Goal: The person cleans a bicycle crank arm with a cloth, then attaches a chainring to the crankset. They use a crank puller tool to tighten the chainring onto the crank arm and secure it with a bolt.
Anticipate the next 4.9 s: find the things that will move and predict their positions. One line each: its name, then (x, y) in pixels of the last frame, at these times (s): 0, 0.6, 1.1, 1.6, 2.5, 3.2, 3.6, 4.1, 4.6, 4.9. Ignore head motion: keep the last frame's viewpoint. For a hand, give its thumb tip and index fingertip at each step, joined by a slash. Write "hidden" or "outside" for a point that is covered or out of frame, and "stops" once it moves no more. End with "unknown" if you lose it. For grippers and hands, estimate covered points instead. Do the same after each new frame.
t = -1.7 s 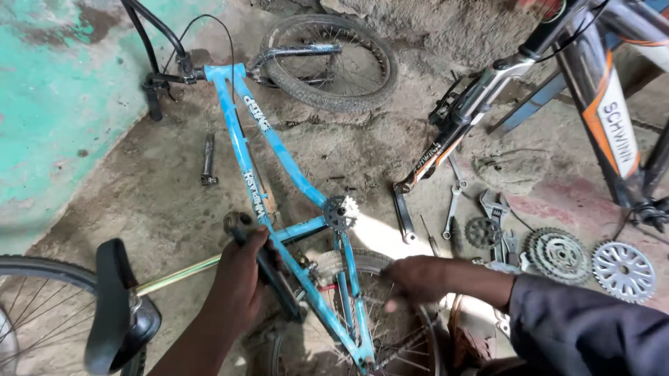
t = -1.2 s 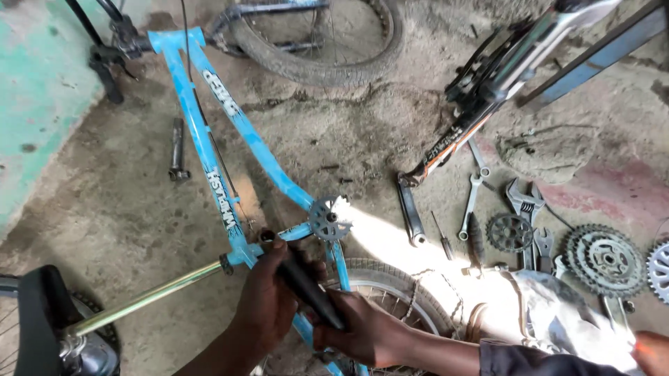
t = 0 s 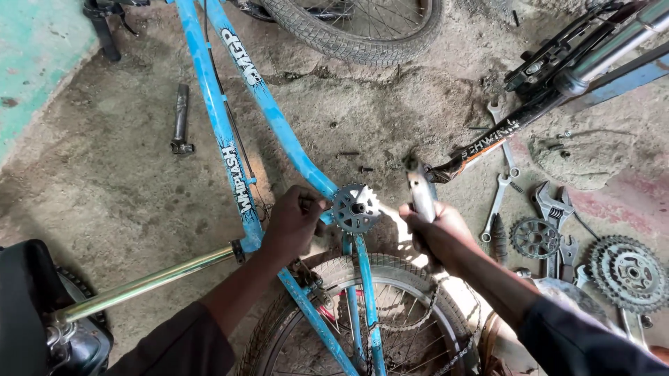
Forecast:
black crank arm with pedal: (422, 201) (393, 192) (377, 190) (375, 211) (361, 320) hidden hidden outside (448, 272) (426, 250)
left hand: (322, 202)/(317, 203) (332, 204)/(329, 208) (320, 193)/(325, 191) (346, 210)/(341, 170) (349, 356)/(341, 297) unknown
right hand: (405, 207)/(410, 222) (379, 202)/(385, 208) (384, 196)/(391, 220) (388, 207)/(380, 236) outside/(400, 330) unknown

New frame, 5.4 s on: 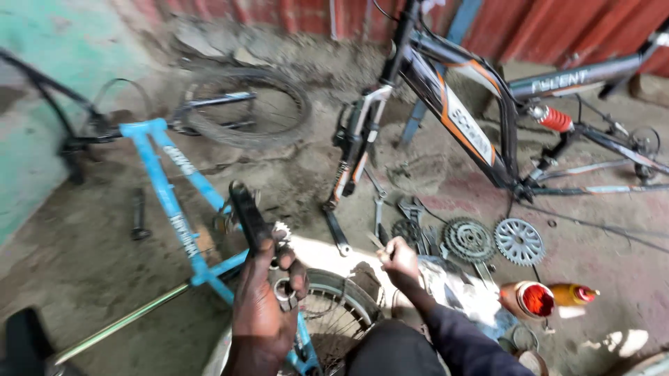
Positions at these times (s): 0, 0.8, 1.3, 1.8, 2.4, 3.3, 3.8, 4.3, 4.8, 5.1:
black crank arm with pedal: (257, 235) outside outside outside outside outside outside outside outside outside
small thin screwdriver: (379, 247) outside (173, 357) (171, 372) (162, 372) (132, 287) (141, 295) (143, 301) (155, 308) (141, 311)
left hand: (266, 246)/(280, 234) outside outside/(35, 321) outside/(31, 329) (0, 356)/(61, 321) outside/(14, 266) outside/(44, 268) outside/(31, 278) outside/(15, 283) outside/(8, 284)
right hand: (382, 254)/(389, 253) outside outside outside outside (142, 314)/(85, 313) (115, 313)/(124, 320) (142, 333)/(105, 318) (138, 339)/(123, 325) (119, 341)/(101, 334)

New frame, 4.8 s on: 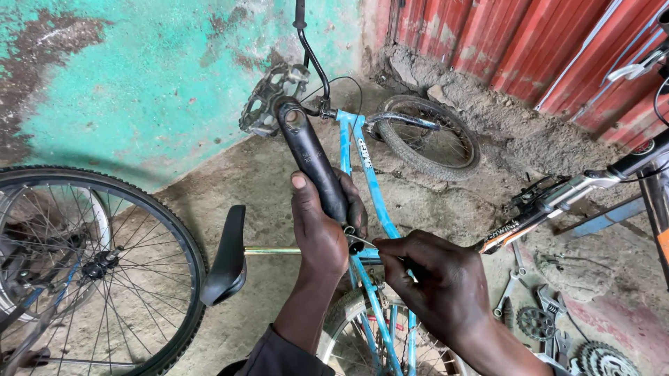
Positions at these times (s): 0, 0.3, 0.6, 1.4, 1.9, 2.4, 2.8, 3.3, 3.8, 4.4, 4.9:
black crank arm with pedal: (317, 169) (306, 174) (310, 185) (322, 179) (309, 181) (330, 176) (306, 180) (316, 173) (315, 174) (322, 163) (326, 181)
small thin screwdriver: (380, 251) (373, 248) (372, 246) (373, 253) (370, 252) (376, 254) (370, 236) (366, 236) (364, 234) (368, 232) (370, 246)
left hand: (290, 182)/(348, 190) (275, 182)/(340, 189) (279, 183)/(339, 193) (291, 178)/(351, 196) (281, 188)/(344, 198) (307, 192)/(355, 202) (285, 190)/(334, 191) (303, 189)/(347, 197) (297, 186)/(340, 199) (314, 182)/(350, 191) (305, 205)/(355, 210)
right hand: (387, 265)/(381, 250) (377, 259)/(368, 248) (376, 255)/(367, 243) (387, 264)/(370, 257) (378, 264)/(369, 269) (391, 265)/(395, 263) (398, 265)/(374, 234) (395, 265)/(371, 235) (390, 269)/(371, 234) (394, 263)/(377, 233) (393, 264)/(380, 265)

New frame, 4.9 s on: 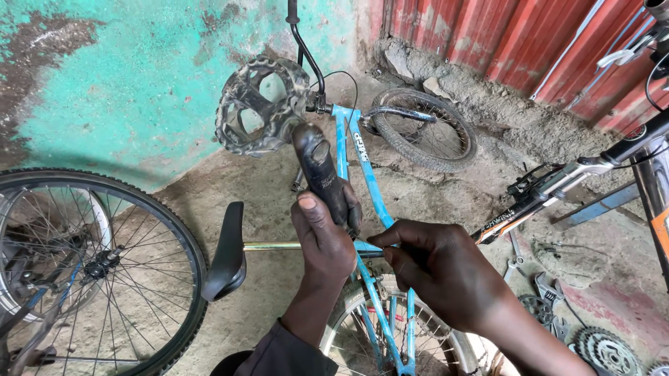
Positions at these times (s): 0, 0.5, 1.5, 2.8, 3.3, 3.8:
black crank arm with pedal: (323, 175) (290, 181) (287, 188) (292, 181) (294, 173) (300, 176)
small thin screwdriver: (368, 241) (368, 250) (363, 241) (370, 241) (371, 229) (373, 226)
left hand: (302, 200)/(353, 205) (262, 204)/(329, 194) (257, 204)/(323, 191) (268, 201)/(329, 189) (273, 194)/(330, 188) (277, 194)/(333, 188)
right hand: (392, 259)/(378, 260) (374, 256)/(359, 248) (373, 246)/(359, 237) (380, 251)/(368, 239) (400, 258)/(382, 229) (396, 251)/(377, 225)

